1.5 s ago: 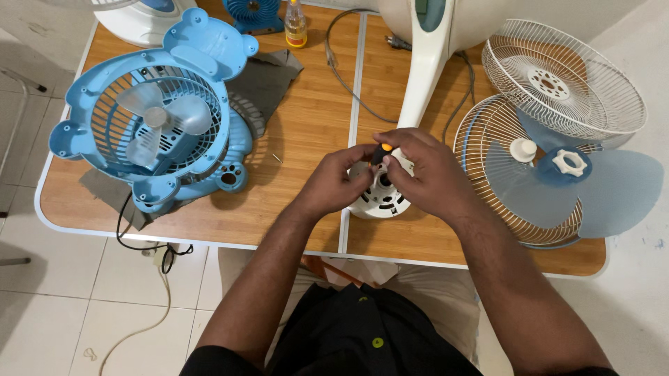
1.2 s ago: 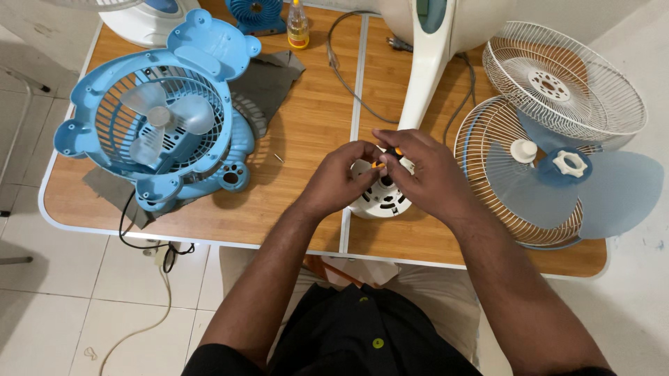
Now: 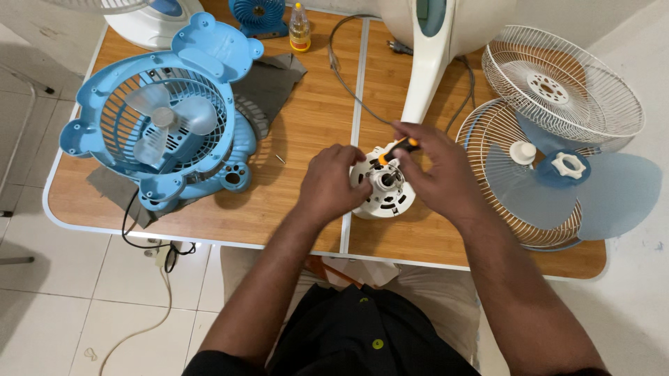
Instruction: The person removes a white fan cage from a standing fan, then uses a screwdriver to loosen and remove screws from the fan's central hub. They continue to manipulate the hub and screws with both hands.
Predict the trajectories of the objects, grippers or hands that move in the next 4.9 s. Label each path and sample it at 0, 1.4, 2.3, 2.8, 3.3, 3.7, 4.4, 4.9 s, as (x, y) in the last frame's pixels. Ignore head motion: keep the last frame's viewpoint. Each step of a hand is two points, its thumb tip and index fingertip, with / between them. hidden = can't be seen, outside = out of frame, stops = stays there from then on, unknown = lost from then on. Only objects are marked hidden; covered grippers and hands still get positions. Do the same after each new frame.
black and orange screwdriver: (392, 154) (430, 156) (430, 156) (417, 154) (413, 149) (413, 150) (411, 183) (405, 189)
left hand: (368, 182)/(360, 161) (370, 176)/(358, 170) (371, 177)/(363, 171) (293, 140)/(298, 150) (270, 124)/(275, 125) (272, 122)/(276, 122) (382, 219)/(360, 168) (391, 224)/(374, 173)
right hand: (397, 156)/(398, 127) (444, 154)/(453, 133) (442, 154)/(452, 132) (433, 148)/(441, 132) (430, 142)/(436, 128) (429, 142)/(434, 129) (416, 187)/(423, 165) (406, 193)/(413, 171)

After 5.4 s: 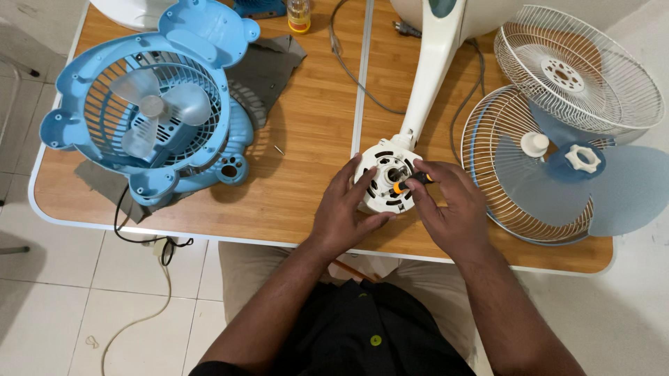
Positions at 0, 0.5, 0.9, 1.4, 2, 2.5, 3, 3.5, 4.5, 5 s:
black and orange screwdriver: (407, 185) (396, 184) (394, 186) (396, 185) (390, 187) (384, 183) (391, 182) (387, 180) (393, 185) (395, 190)
left hand: (391, 220)/(376, 167) (391, 217)/(375, 168) (395, 205)/(393, 173) (390, 200)/(391, 181) (388, 205)/(382, 174) (386, 207)/(381, 177) (379, 196)/(379, 185) (383, 213)/(376, 171) (394, 219)/(379, 180) (398, 223)/(365, 159)
right hand: (409, 184)/(418, 164) (398, 191)/(401, 163) (394, 194)/(394, 166) (398, 199)/(395, 174) (392, 149)/(382, 166) (396, 157)/(382, 185) (384, 180)/(415, 177) (385, 191)/(409, 177) (401, 192)/(413, 183) (392, 197)/(419, 199)

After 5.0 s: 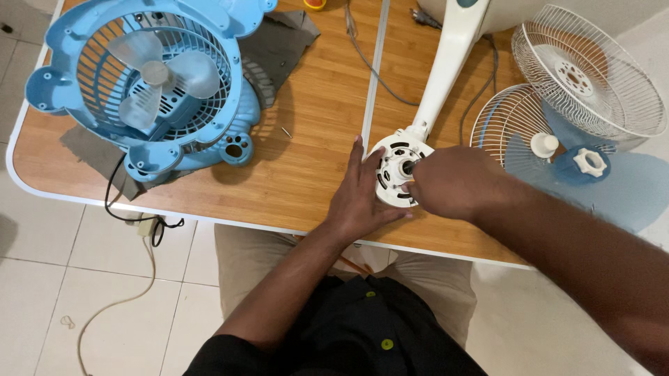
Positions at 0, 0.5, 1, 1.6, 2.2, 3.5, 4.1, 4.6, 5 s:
left hand: (408, 218)/(379, 150) (410, 211)/(380, 143) (410, 211)/(383, 144) (398, 189)/(400, 176) (400, 191)/(397, 182) (407, 209)/(395, 177) (394, 190)/(391, 177) (400, 202)/(392, 176) (398, 188)/(397, 175)
right hand: (408, 191)/(435, 194) (419, 184)/(422, 183) (415, 183)/(420, 179) (400, 176)/(441, 184) (408, 183)/(431, 177) (415, 189)/(435, 175) (412, 172)/(437, 166) (425, 188)/(422, 164) (417, 182)/(421, 164)

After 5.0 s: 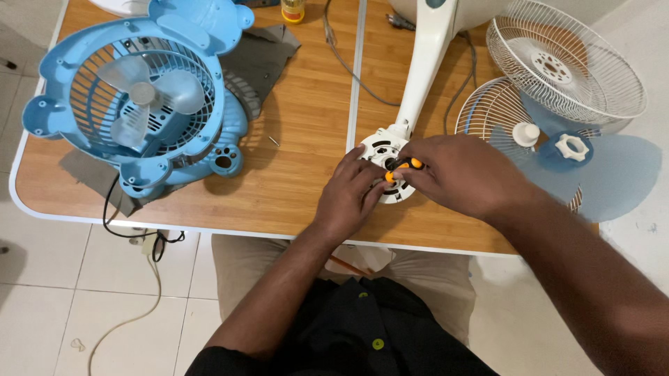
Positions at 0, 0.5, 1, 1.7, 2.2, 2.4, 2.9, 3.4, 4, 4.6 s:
right hand: (400, 177)/(404, 160) (399, 174)/(414, 171) (398, 168)/(424, 151) (400, 172)/(417, 163) (391, 170)/(416, 158) (393, 165)/(422, 171) (393, 177)/(403, 160) (392, 173)/(410, 166) (391, 170)/(418, 174) (389, 165)/(419, 166)

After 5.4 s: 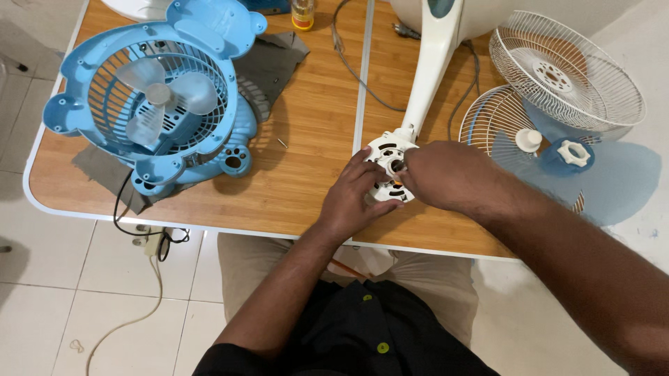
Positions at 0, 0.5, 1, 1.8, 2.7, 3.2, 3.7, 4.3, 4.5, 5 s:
left hand: (398, 207)/(387, 181) (387, 191)/(387, 180) (389, 192)/(387, 183) (391, 190)/(389, 184) (391, 191)/(387, 186) (405, 218)/(365, 150) (402, 215)/(367, 144) (404, 217)/(359, 144) (400, 209)/(370, 148) (371, 210)/(361, 152)
right hand: (400, 180)/(420, 175) (395, 189)/(397, 173) (405, 177)/(423, 173) (405, 181)/(409, 167) (410, 180)/(416, 167) (405, 179)/(423, 178) (410, 185)/(427, 183) (399, 184)/(416, 181) (416, 187)/(423, 184) (394, 195)/(416, 195)

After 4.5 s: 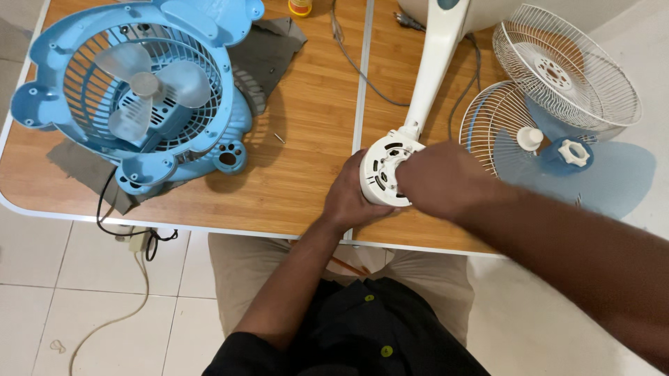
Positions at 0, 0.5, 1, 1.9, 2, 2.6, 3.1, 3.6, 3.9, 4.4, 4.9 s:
white standing fan body with motor hub: (425, 89) (411, 93) (412, 93) (409, 97) (408, 98) (406, 98) (404, 98) (408, 98) (405, 99) (407, 100) (406, 93)
left hand: (397, 211)/(366, 149) (368, 212)/(358, 154) (359, 217)/(349, 151) (361, 217)/(350, 151) (360, 217)/(350, 152) (360, 215)/(349, 151) (361, 217)/(347, 152) (359, 215)/(349, 152) (359, 217)/(349, 153) (368, 222)/(352, 149) (378, 198)/(378, 180)
right hand: (415, 190)/(421, 187) (393, 198)/(414, 197) (401, 203)/(398, 194) (395, 208)/(403, 206) (405, 209)/(405, 209) (391, 205)/(397, 202) (396, 200)/(394, 187) (404, 217)/(396, 208) (395, 206)/(403, 195) (397, 199)/(387, 186) (389, 198)/(388, 179)

